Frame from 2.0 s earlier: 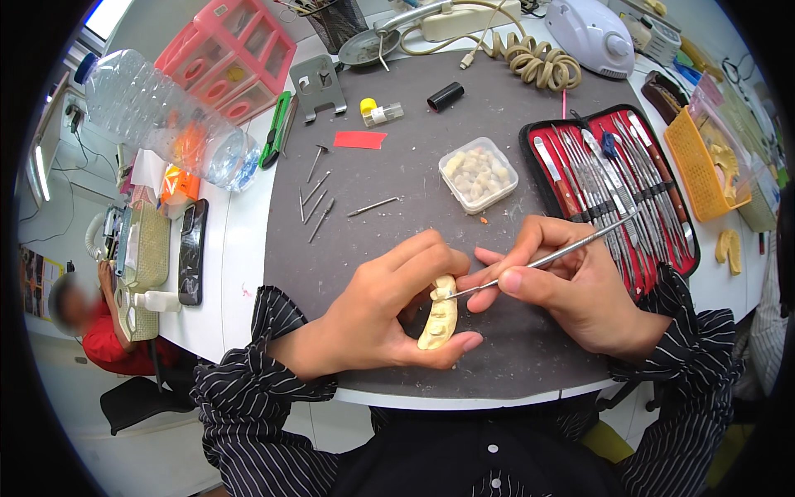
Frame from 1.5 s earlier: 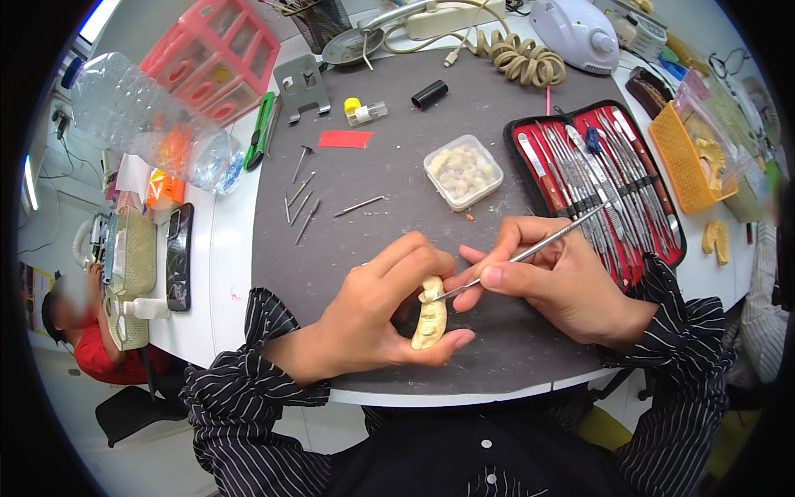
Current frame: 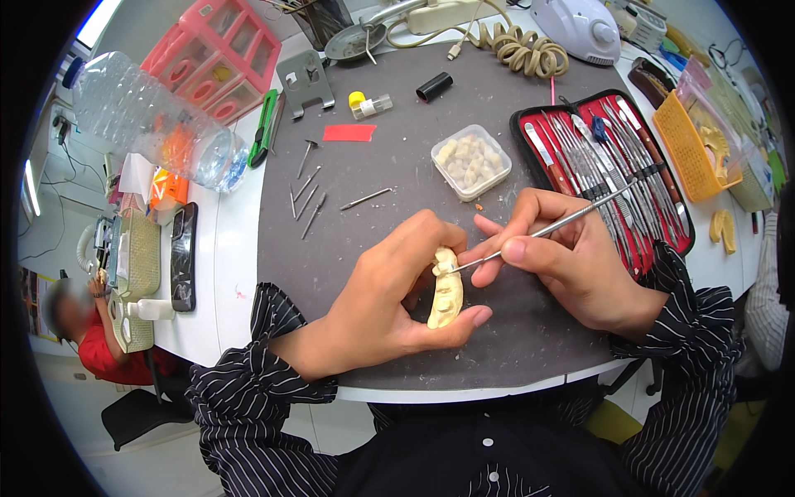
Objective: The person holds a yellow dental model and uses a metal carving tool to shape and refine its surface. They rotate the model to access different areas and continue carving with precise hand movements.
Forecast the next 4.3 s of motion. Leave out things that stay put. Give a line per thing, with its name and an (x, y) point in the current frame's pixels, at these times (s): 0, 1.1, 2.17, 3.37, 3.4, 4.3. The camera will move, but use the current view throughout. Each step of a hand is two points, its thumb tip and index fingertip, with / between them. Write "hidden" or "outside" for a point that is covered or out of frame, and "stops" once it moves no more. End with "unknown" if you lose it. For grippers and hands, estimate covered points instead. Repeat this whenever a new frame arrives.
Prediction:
yellow dental model: (446, 290) (443, 280) (441, 294) (450, 302) (451, 301) (448, 309)
left hand: (476, 316)/(461, 255) (475, 309)/(456, 253) (475, 318)/(459, 255) (471, 324)/(467, 269) (470, 322)/(467, 268) (467, 326)/(469, 276)
right hand: (505, 249)/(512, 248) (505, 238)/(502, 244) (512, 248)/(506, 248) (505, 261)/(504, 263) (505, 260)/(505, 261) (499, 271)/(508, 271)

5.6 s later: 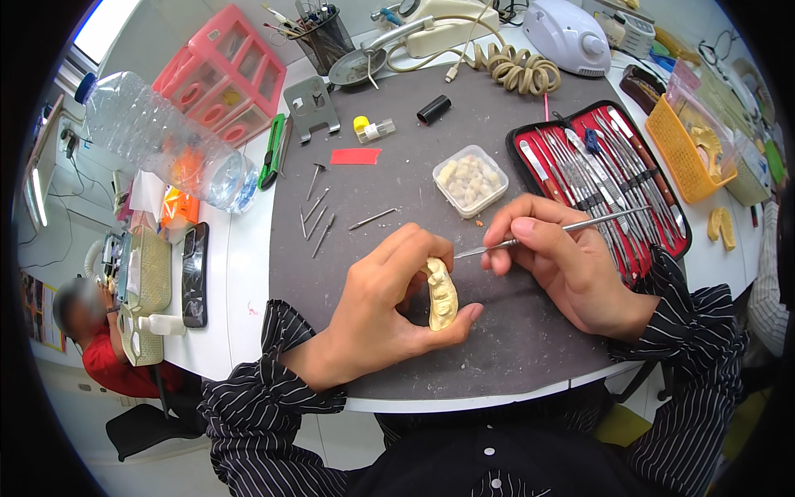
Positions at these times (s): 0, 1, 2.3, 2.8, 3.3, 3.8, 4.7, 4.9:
thin double-ended metal carving tool: (556, 231) (546, 236) (561, 254) (561, 254) (564, 257) (562, 255) (549, 243) (549, 244)
left hand: (472, 310)/(448, 266) (473, 322)/(449, 277) (478, 327)/(455, 282) (477, 330)/(453, 283) (475, 328)/(453, 282) stops
right hand: (519, 229)/(493, 234) (515, 252)/(509, 249) (507, 285)/(506, 272) (506, 287)/(502, 273) (507, 288)/(503, 277) (507, 286)/(502, 274) (502, 274)/(496, 263) (503, 275)/(498, 263)

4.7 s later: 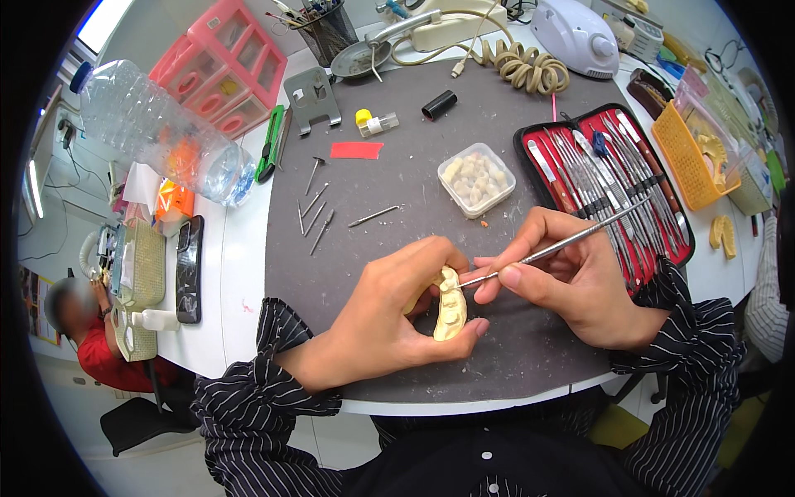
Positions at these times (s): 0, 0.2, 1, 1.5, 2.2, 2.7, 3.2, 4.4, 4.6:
left hand: (478, 328)/(460, 283) (482, 331)/(461, 281) (483, 329)/(460, 281) (488, 328)/(461, 281) (485, 330)/(467, 281) (485, 333)/(476, 281) (486, 334)/(471, 287) (483, 332)/(469, 282) (483, 332)/(467, 282)
right hand: (508, 278)/(502, 266) (509, 278)/(503, 266) (508, 270)/(503, 264) (507, 275)/(502, 270) (504, 275)/(505, 276) (503, 272)/(497, 275) (504, 279)/(501, 283) (507, 271)/(501, 272) (505, 274)/(497, 272)

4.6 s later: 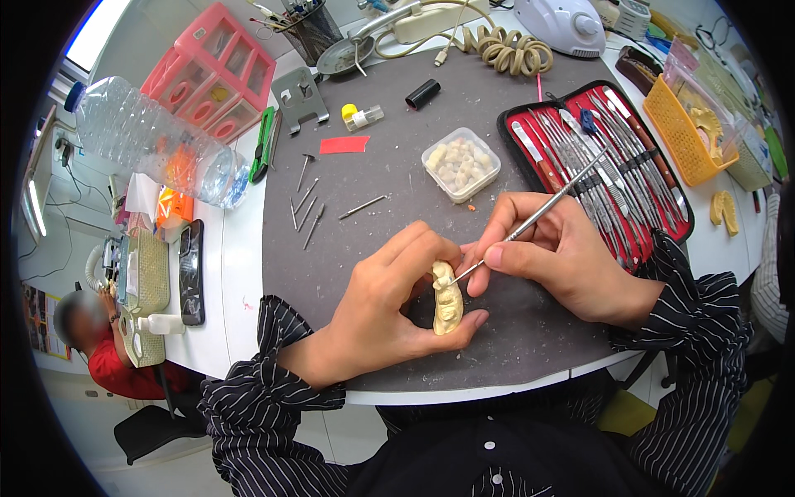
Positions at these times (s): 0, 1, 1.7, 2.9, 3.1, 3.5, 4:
yellow dental model: (446, 298) (448, 306) (447, 298) (449, 235) (457, 242) (457, 261) (464, 282)
thin double-ended metal carving tool: (530, 220) (522, 219) (526, 217) (552, 265) (545, 271) (536, 274) (527, 284)
left hand: (476, 317)/(456, 267) (475, 329)/(460, 276) (472, 318)/(457, 270) (455, 278)/(436, 208) (447, 268)/(438, 219) (445, 288)/(444, 234) (458, 299)/(464, 253)
right hand: (491, 257)/(484, 255) (485, 263)/(478, 268) (485, 255)/(479, 262) (488, 254)/(465, 203) (486, 275)/(463, 220) (482, 287)/(465, 240) (480, 310)/(461, 257)

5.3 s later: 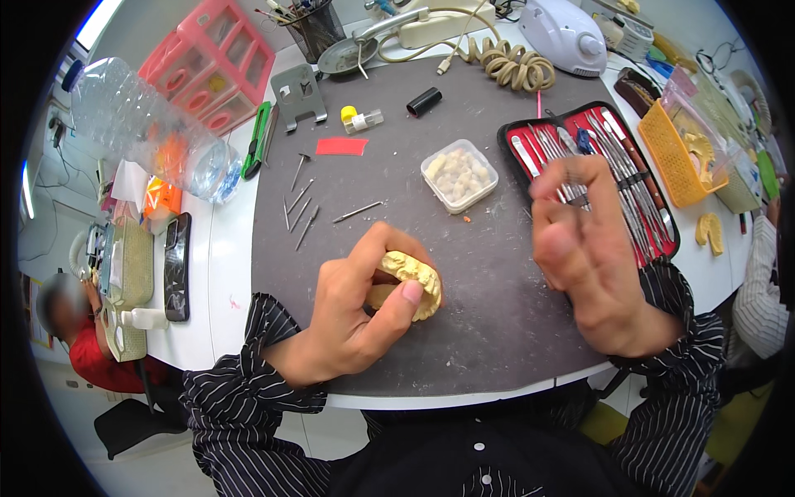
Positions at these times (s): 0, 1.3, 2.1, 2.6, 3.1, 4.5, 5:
yellow dental model: (412, 278) (411, 286) (426, 294) (422, 285) (431, 300) (430, 316) (429, 310)
flat-handled metal scalpel: hidden (607, 188) (602, 172) (645, 192) (549, 341) (522, 356) (508, 359)
left hand: (416, 285)/(420, 267) (415, 288)/(414, 271) (422, 303)/(438, 279) (418, 290)/(428, 269) (443, 305)/(437, 283) (449, 326)/(430, 303) (446, 319)/(433, 292)
right hand: (563, 221)/(542, 214) (605, 187)/(618, 177) (610, 183)/(622, 174) (658, 150)/(618, 154) (505, 334)/(492, 307) (505, 359)/(497, 338) (493, 351)/(488, 333)

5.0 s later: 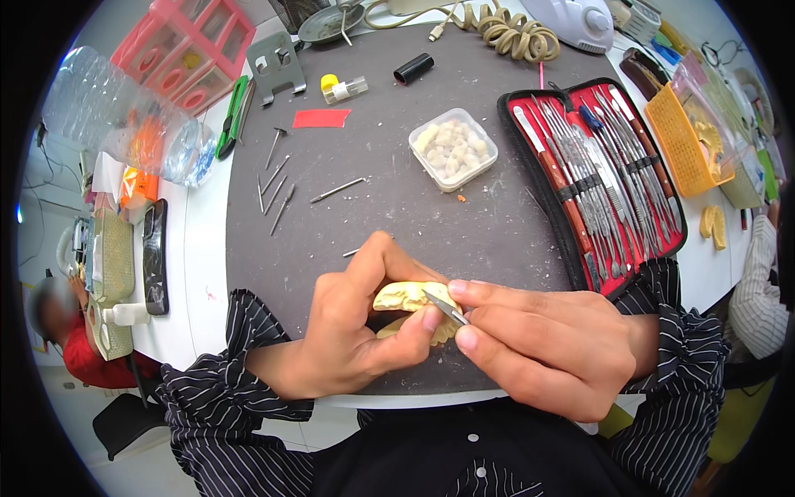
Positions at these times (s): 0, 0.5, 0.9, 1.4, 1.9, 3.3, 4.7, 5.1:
flat-handled metal scalpel: (507, 362) (504, 360) (508, 359) (512, 363) (507, 361) (515, 368) (523, 359) (514, 358)
left hand: (436, 312)/(421, 281) (439, 307)/(417, 285) (439, 313)/(414, 287) (442, 316)/(414, 288) (443, 308)/(413, 281) (436, 306)/(422, 284) (437, 295)/(423, 273) (440, 298)/(424, 273)
right hand: (489, 351)/(484, 332) (482, 350)/(476, 327) (484, 353)/(480, 337) (487, 352)/(484, 340) (483, 344)/(484, 331) (481, 350)/(486, 341) (483, 343)/(487, 315) (480, 342)/(485, 317)

